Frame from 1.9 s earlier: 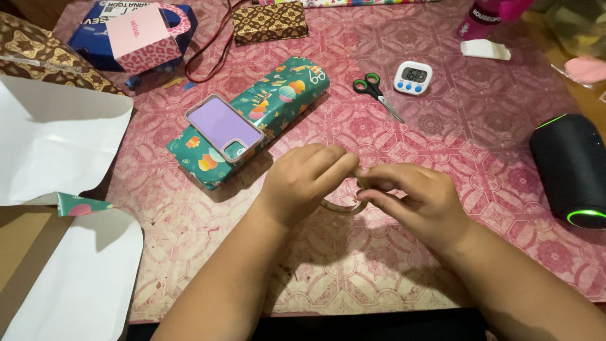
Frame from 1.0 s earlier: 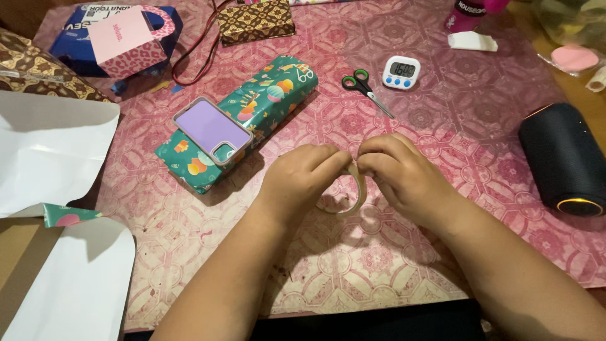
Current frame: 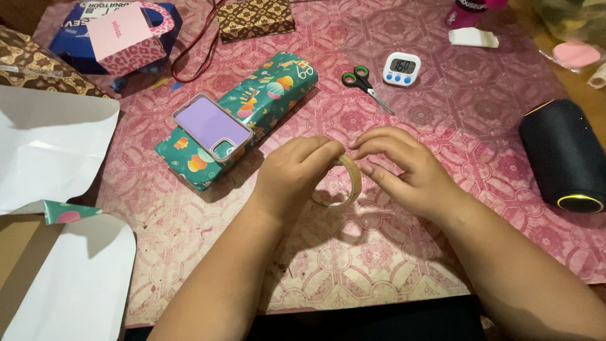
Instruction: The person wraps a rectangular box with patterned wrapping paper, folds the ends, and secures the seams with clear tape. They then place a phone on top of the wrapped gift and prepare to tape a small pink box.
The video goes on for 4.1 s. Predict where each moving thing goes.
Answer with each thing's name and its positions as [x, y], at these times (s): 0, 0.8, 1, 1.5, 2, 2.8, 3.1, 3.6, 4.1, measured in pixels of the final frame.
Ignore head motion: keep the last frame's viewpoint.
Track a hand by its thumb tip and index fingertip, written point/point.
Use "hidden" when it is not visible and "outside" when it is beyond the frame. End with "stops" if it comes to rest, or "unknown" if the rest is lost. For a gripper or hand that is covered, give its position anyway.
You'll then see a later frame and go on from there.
roll of clear tape: [337, 182] [337, 183] [335, 172] [368, 152] [353, 178] [419, 255] [399, 245] [357, 252] [333, 249]
small pink box with leopard-print handle: [126, 37] [126, 37] [126, 37] [126, 37] [121, 36] [334, 117] [340, 132] [349, 143] [349, 143]
left hand: [335, 165]/[339, 149] [333, 164]/[338, 149] [330, 156]/[329, 147] [282, 88]/[279, 85] [110, 72]/[96, 47] [371, 152]/[400, 124] [383, 182]/[383, 154] [339, 245]/[365, 204] [347, 240]/[341, 219]
right hand: [364, 168]/[358, 155] [368, 166]/[362, 154] [378, 142]/[378, 135] [379, 153]/[384, 135] [367, 175]/[371, 147] [426, 207]/[429, 194] [428, 200]/[416, 188] [384, 210]/[383, 201] [350, 182]/[351, 184]

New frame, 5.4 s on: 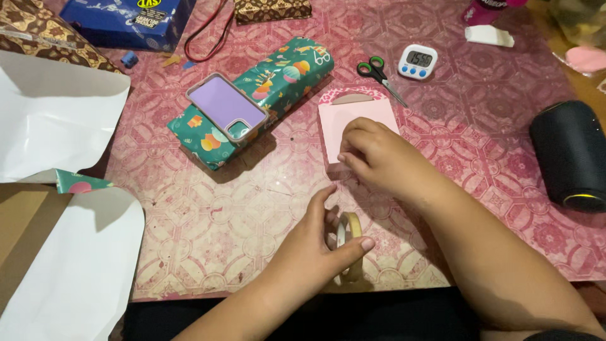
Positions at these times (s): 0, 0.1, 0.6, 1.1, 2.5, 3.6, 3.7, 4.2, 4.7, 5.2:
black and green scissors: [383, 81] [383, 81] [383, 81] [383, 81] [430, 117] [401, 168] [396, 169] [393, 163] [386, 168] [382, 170]
left hand: [369, 244]/[333, 189] [366, 240]/[333, 187] [364, 238]/[339, 187] [360, 235]/[337, 184] [353, 233]/[335, 185] stops
right hand: [345, 161]/[349, 154] [342, 159]/[345, 150] [339, 162]/[340, 153] [389, 119]/[399, 109] [456, 130]/[458, 117] [426, 172]/[445, 176] [422, 173]/[436, 178] [415, 166]/[423, 173] [409, 171]/[409, 175] [406, 173]/[402, 177]

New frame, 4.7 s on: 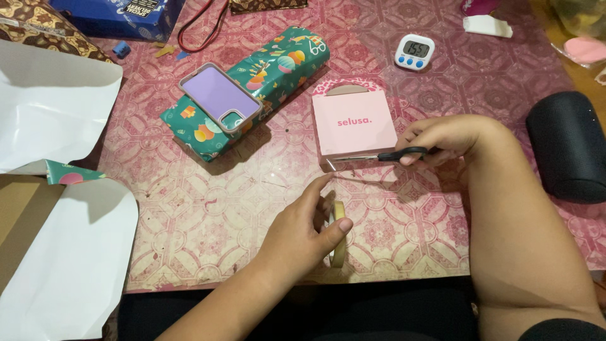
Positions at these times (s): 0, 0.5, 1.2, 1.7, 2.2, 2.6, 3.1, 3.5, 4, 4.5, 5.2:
roll of clear tape: [337, 234] [337, 234] [338, 236] [322, 250] [340, 247] [332, 236] [336, 237] [341, 233] [360, 264] [352, 250] [360, 250]
black and green scissors: [382, 156] [378, 158] [375, 163] [387, 165] [434, 110] [428, 110] stops
left hand: [349, 224]/[328, 176] [349, 224]/[329, 176] [351, 227]/[328, 177] [338, 242]/[322, 190] [360, 285]/[340, 182] [352, 275]/[323, 167] [357, 277]/[330, 174] [358, 259]/[334, 178] [373, 257]/[353, 241] [370, 250]/[335, 188] [377, 251]/[346, 194]
right hand: [405, 160]/[405, 164] [402, 162]/[398, 167] [398, 172]/[415, 172] [415, 178]/[428, 176] [443, 128]/[452, 130] [383, 138]/[373, 140] [350, 164]/[340, 167] [356, 159]/[353, 159] [345, 161]/[346, 155] [341, 160]/[341, 150] [341, 158]/[343, 150]

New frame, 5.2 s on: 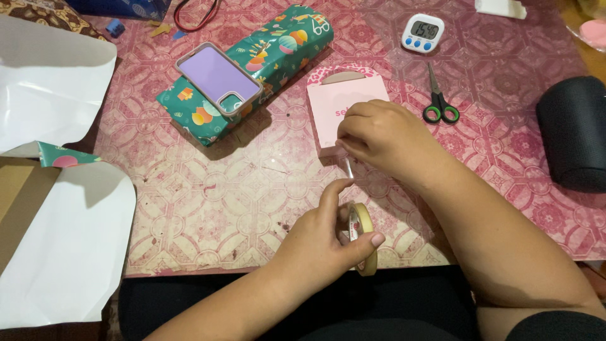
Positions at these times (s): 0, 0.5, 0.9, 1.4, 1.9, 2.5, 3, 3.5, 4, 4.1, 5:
roll of clear tape: [363, 239] [361, 237] [352, 239] [331, 229] [327, 232] [324, 231] [325, 231] stops
black and green scissors: [437, 96] [437, 96] [437, 96] [438, 95] [437, 96] [422, 127] [387, 156] [378, 157] [373, 157] stops
left hand: [380, 240]/[348, 182] [377, 238]/[348, 182] [371, 239]/[343, 177] [346, 232]/[331, 171] [342, 228]/[328, 172] [340, 226]/[325, 168] [340, 227]/[326, 169] [341, 227]/[326, 170] [343, 229]/[326, 169] stops
right hand: [344, 144]/[346, 136] [343, 139]/[344, 114] [365, 149]/[360, 105] [425, 110]/[447, 116] [434, 119]/[456, 112] [436, 138]/[451, 124] [410, 159]/[418, 146] [403, 156]/[409, 149] [403, 154]/[403, 147] stops

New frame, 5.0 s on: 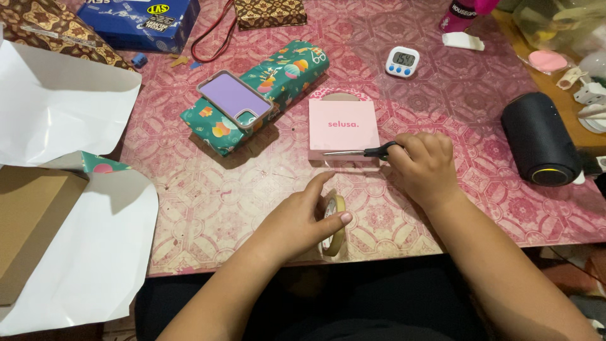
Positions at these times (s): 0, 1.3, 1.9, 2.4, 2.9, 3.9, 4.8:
roll of clear tape: [333, 224] [342, 244] [364, 263] [364, 264] [354, 229] [345, 224] [344, 223]
black and green scissors: [368, 152] [373, 171] [392, 190] [392, 190] [392, 190] [392, 190] [395, 196]
left hand: [349, 218]/[331, 172] [360, 252]/[343, 185] [371, 302]/[381, 212] [371, 303]/[382, 215] [372, 233]/[338, 176] [360, 213]/[336, 211] [357, 212]/[334, 172]
right hand: [392, 156]/[393, 151] [398, 173]/[396, 159] [401, 193]/[390, 192] [391, 189]/[383, 189] [363, 150]/[364, 149] [339, 149]/[349, 140] [420, 204]/[415, 186]

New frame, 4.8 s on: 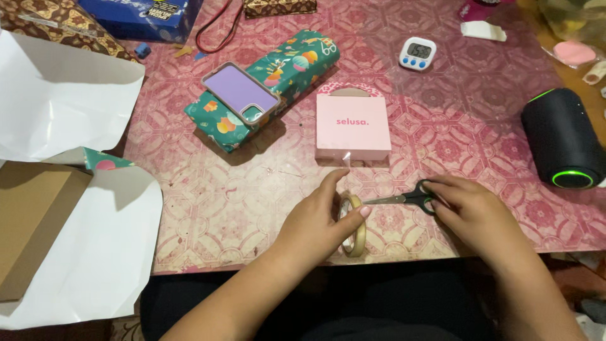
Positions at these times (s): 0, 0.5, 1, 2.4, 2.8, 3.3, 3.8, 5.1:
roll of clear tape: [352, 225] [353, 225] [354, 225] [354, 226] [355, 228] [358, 234] [364, 241] [364, 232]
black and green scissors: [406, 198] [407, 197] [407, 154] [386, 154] [383, 157] [416, 186] [389, 186] hidden
left hand: [366, 215]/[342, 172] [368, 216]/[344, 173] [368, 215]/[345, 172] [369, 215]/[346, 173] [372, 223]/[350, 177] [375, 237]/[369, 186] [380, 256]/[381, 197] [381, 237]/[370, 190]
right hand: [431, 205]/[427, 186] [430, 204]/[425, 184] [429, 168]/[436, 147] [413, 154]/[413, 150] [412, 156]/[411, 154] [434, 199]/[438, 189] [391, 179]/[382, 176] [371, 164]/[370, 165]

